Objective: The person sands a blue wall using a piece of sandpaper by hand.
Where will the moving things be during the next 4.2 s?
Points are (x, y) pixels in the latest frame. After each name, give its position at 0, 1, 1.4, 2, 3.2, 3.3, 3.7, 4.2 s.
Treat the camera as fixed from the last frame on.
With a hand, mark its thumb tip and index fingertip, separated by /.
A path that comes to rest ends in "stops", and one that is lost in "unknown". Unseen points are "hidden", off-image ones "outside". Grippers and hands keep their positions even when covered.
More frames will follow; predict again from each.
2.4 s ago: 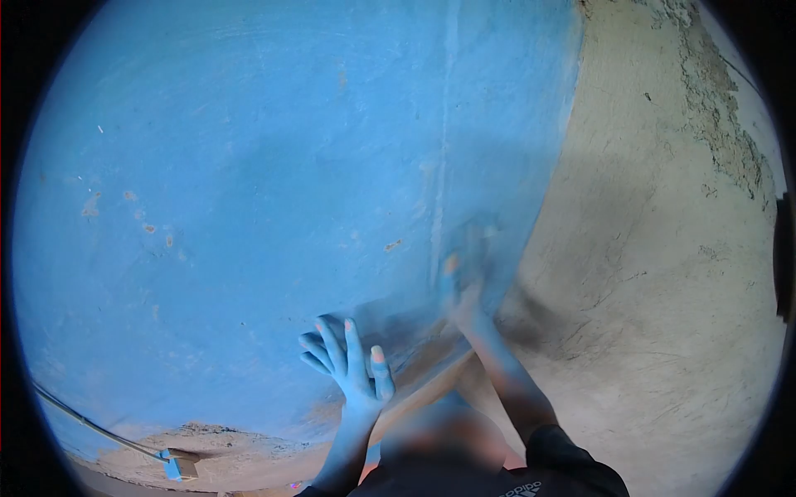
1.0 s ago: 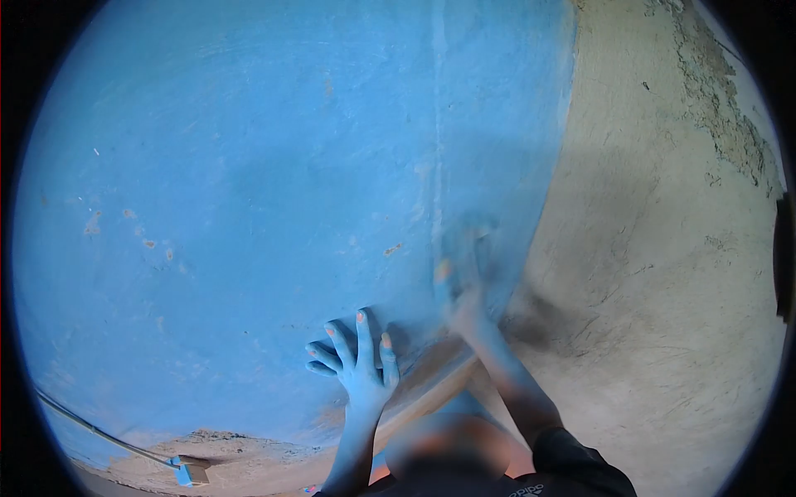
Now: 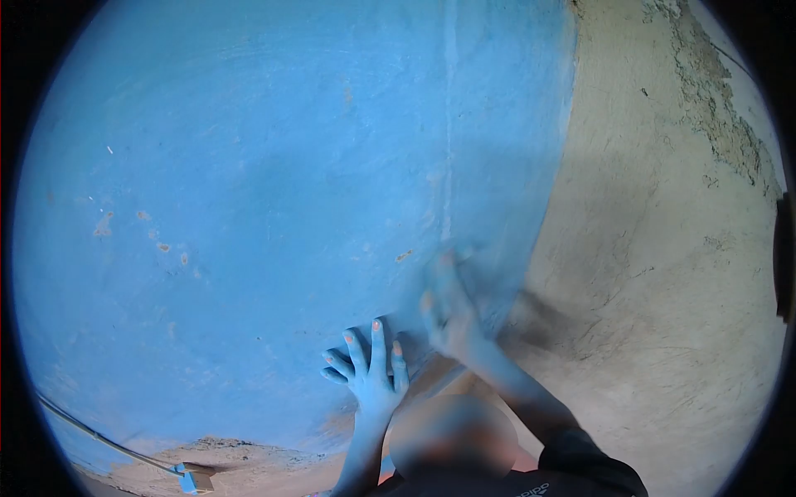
folded sheet of sandpaper: (448, 276) (475, 268) (480, 236) (435, 327) (485, 251) (454, 321) (467, 267) (471, 269)
left hand: (395, 350)/(375, 325) (395, 351)/(377, 326) (395, 352)/(377, 327) (393, 356)/(371, 328) (403, 347)/(379, 321) (406, 347)/(380, 319) (412, 342)/(380, 317) (432, 336)/(399, 313)
right hand: (433, 298)/(438, 261) (456, 292)/(469, 258) (439, 265)/(449, 226) (408, 335)/(429, 306) (455, 263)/(481, 231) (432, 329)/(454, 298) (438, 285)/(456, 248) (446, 286)/(461, 249)

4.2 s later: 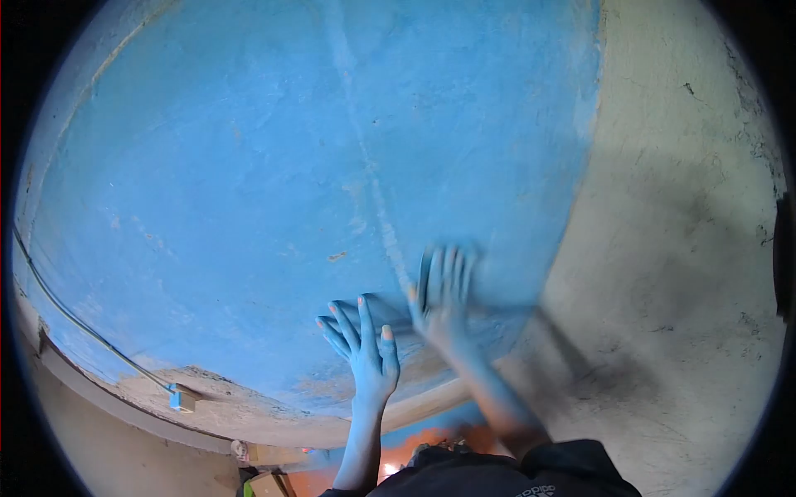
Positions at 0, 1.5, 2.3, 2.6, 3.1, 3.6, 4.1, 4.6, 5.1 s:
folded sheet of sandpaper: (445, 276) (452, 291) (444, 261) (421, 340) (397, 349) (400, 333) (388, 344) (385, 354) (392, 347)
left hand: (386, 332)/(361, 301) (412, 327)/(387, 298) (384, 333)/(360, 306) (357, 335)/(328, 308) (338, 334)/(312, 308) (339, 339)/(321, 310) (342, 338)/(325, 310) (340, 338)/(326, 310) (340, 349)/(327, 317)
right hand: (416, 286)/(437, 252) (421, 301)/(440, 269) (411, 278)/(435, 239) (396, 348)/(410, 321) (374, 348)/(393, 325) (374, 341)/(397, 317) (368, 347)/(390, 324) (362, 360)/(379, 337) (368, 347)/(389, 325)

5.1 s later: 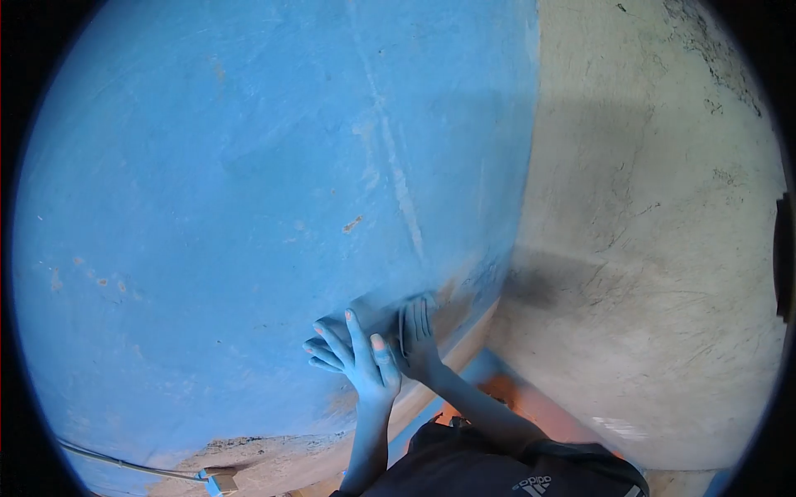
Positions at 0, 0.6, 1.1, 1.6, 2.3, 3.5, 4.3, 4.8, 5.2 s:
folded sheet of sandpaper: (417, 321) (414, 316) (412, 312) (410, 297) (417, 233) (462, 287) (501, 141) (474, 151) (443, 248)

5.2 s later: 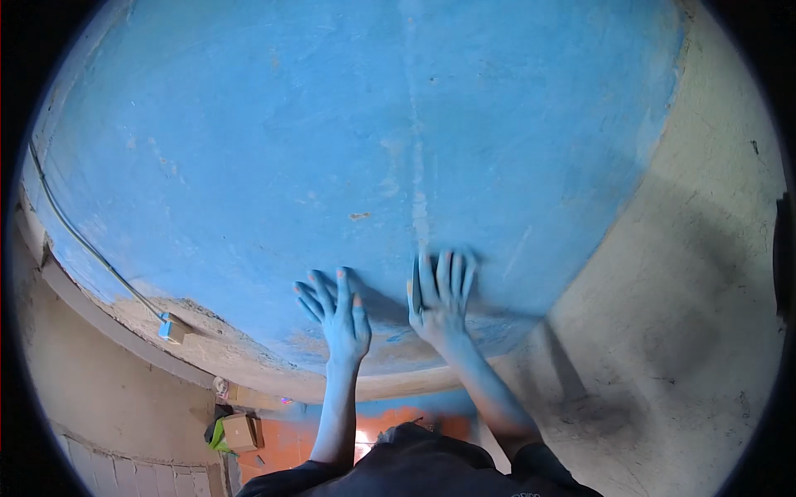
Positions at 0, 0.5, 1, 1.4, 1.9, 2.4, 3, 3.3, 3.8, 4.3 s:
folded sheet of sandpaper: (444, 278) (427, 263) (410, 291) (377, 317) (422, 305) (447, 290) (490, 276) (405, 306) (421, 313) (427, 310)
left hand: (354, 299)/(335, 269) (309, 299)/(293, 269) (332, 306)/(328, 275) (326, 311)/(329, 278) (324, 314)/(325, 279) (327, 310)/(326, 277) (326, 311)/(326, 279) (325, 318)/(329, 282) (360, 315)/(367, 282) (354, 323)/(363, 290)
right hand: (411, 288)/(424, 254) (386, 269)/(419, 236) (378, 292)/(411, 267) (350, 321)/(376, 301) (397, 300)/(436, 291) (414, 284)/(457, 274) (460, 268)/(500, 256) (372, 308)/(407, 292) (392, 313)/(422, 297) (396, 312)/(434, 292)

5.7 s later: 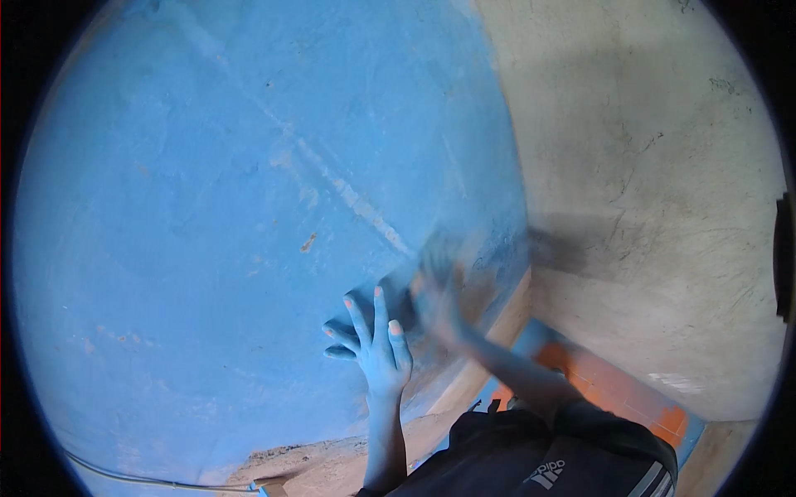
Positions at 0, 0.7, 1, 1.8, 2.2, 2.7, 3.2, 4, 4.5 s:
folded sheet of sandpaper: (439, 257) (491, 187) (491, 160) (454, 137) (447, 158) (360, 240) (303, 367) (270, 300) (362, 275)
right hand: (414, 280)/(427, 244) (446, 221)/(450, 199) (456, 195)/(469, 160) (420, 180)/(422, 151) (420, 196)/(421, 157) (335, 269)/(328, 217) (325, 383)/(278, 372) (277, 340)/(238, 311) (353, 289)/(333, 252)

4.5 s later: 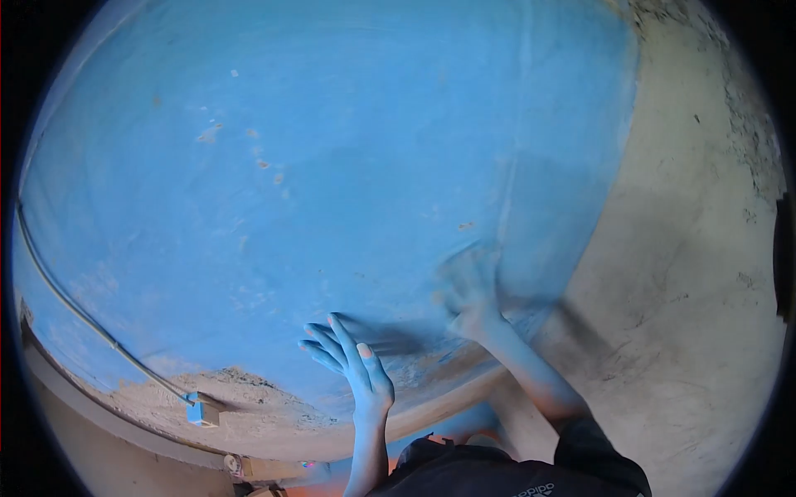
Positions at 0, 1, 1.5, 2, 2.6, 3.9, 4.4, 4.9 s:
folded sheet of sandpaper: (469, 275) (531, 259) (597, 197) (602, 196) (525, 219) (317, 331) (307, 237) (308, 281)
left hand: (364, 347)/(327, 319) (525, 265)/(496, 238) (548, 236)/(526, 204) (541, 268)/(519, 241) unknown
right hand: (451, 281)/(462, 246) (525, 271)/(526, 244) (579, 203)/(589, 179) (576, 205)/(588, 182) (505, 248)/(503, 204) (344, 345)/(292, 321) (312, 282)/(277, 241) (317, 327)/(266, 289)

